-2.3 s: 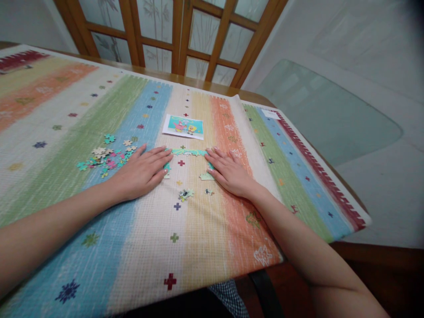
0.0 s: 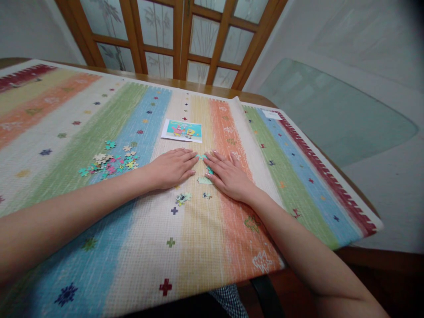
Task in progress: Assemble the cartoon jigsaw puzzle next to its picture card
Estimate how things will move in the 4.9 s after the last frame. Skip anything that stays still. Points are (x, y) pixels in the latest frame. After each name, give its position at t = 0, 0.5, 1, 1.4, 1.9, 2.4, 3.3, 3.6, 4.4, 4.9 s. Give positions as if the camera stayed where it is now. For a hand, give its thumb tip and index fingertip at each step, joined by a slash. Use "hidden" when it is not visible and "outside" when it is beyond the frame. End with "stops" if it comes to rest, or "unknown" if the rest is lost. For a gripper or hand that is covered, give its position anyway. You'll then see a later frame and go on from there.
left hand: (197, 172)/(199, 160) (197, 173)/(198, 160) (198, 174)/(198, 161) (186, 155)/(196, 150) (189, 158)/(190, 154) (190, 159)/(192, 156) (196, 160)/(193, 155) stops
right hand: (206, 176)/(200, 161) (204, 177)/(199, 160) (203, 176)/(199, 161) (211, 162)/(204, 153) (206, 159)/(204, 157) (206, 160)/(205, 157) (206, 159)/(206, 157) (206, 159)/(205, 157) (205, 159)/(202, 159) (220, 150)/(223, 141)

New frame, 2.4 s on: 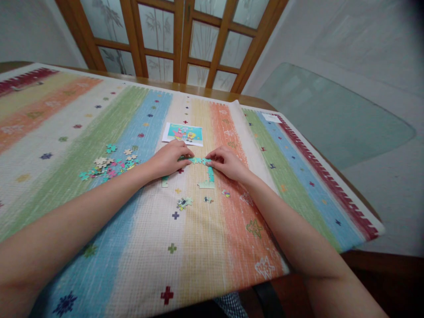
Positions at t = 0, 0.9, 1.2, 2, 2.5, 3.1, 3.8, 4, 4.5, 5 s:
left hand: (190, 162)/(192, 159) (196, 163)/(194, 159) (197, 164)/(193, 159) (197, 164)/(193, 158) (196, 165)/(193, 158) (196, 163)/(194, 158) (187, 164)/(190, 159) (175, 169)/(177, 166) (173, 185)/(174, 166) (172, 181)/(176, 161)
right hand: (206, 163)/(205, 160) (207, 163)/(206, 160) (207, 163)/(205, 160) (205, 162)/(203, 162) (220, 153)/(223, 144) (220, 152)/(222, 143) (209, 190)/(212, 182) (208, 188)/(214, 183) (205, 186)/(214, 183) (198, 181)/(195, 166)

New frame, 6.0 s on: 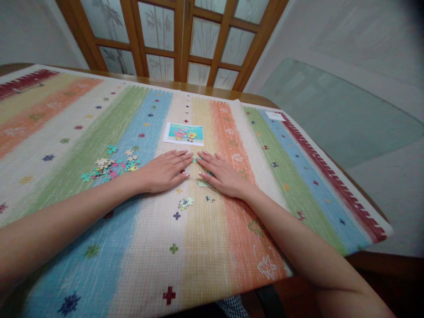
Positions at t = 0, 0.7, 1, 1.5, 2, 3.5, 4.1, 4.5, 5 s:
left hand: (190, 175)/(193, 160) (190, 171)/(195, 162) (170, 127)/(177, 129) (179, 179)/(187, 164) (180, 180)/(188, 166) (158, 153)/(168, 149) (155, 149)/(161, 146) stops
right hand: (199, 176)/(193, 160) (197, 173)/(193, 161) (206, 163)/(198, 152) (217, 174)/(207, 160) (216, 186)/(205, 176) (228, 165)/(215, 157) (222, 176)/(210, 171) stops

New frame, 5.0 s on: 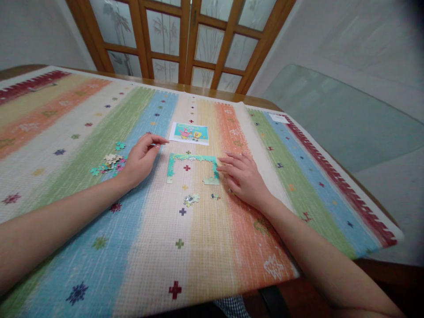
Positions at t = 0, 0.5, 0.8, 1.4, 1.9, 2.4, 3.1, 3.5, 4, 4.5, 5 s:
pale green puzzle piece with dark markings: (215, 196) (215, 196) (215, 196) (215, 196) (213, 195) (213, 196) (207, 183) (204, 180) stops
right hand: (226, 175)/(216, 172) (221, 181)/(212, 182) (227, 175)/(218, 176) (216, 202)/(216, 194) (219, 192)/(211, 195) (214, 199)/(211, 194) (213, 185)/(209, 184) (209, 180)/(210, 183) (211, 179)/(210, 183) (205, 189)/(203, 182) (207, 195)/(199, 186)

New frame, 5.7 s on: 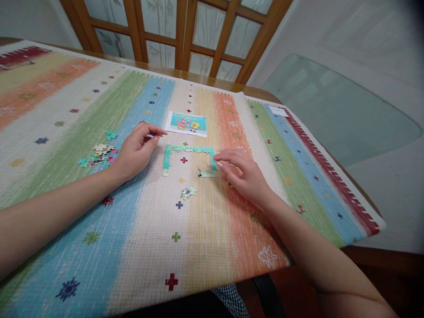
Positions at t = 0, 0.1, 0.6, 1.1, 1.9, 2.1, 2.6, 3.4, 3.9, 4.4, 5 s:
pale green patterned edge piece: hidden hidden hidden hidden (187, 193) (189, 189) (194, 174) stops
right hand: (220, 165)/(213, 161) (230, 161)/(223, 161) (232, 185)/(229, 185) (225, 183)/(221, 183) (191, 195)/(186, 191) (197, 190)/(190, 187) (200, 175)/(197, 174) (199, 178)/(193, 175) (200, 182)/(195, 174) stops

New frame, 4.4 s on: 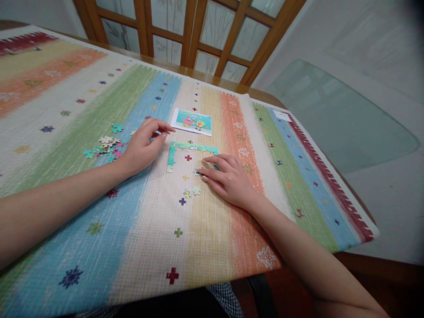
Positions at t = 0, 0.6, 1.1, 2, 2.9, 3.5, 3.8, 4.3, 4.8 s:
small whitish puzzle piece: (236, 164) (236, 164) (236, 164) (236, 164) (234, 163) (237, 155) (236, 153) (194, 164) (196, 158)
right hand: (205, 179)/(198, 172) (205, 180)/(198, 174) (210, 174)/(204, 171) (197, 196)/(195, 189) (236, 165)/(231, 165) (238, 156)/(233, 160) (239, 152)/(234, 155) (199, 169)/(190, 170) (203, 165)/(192, 162)

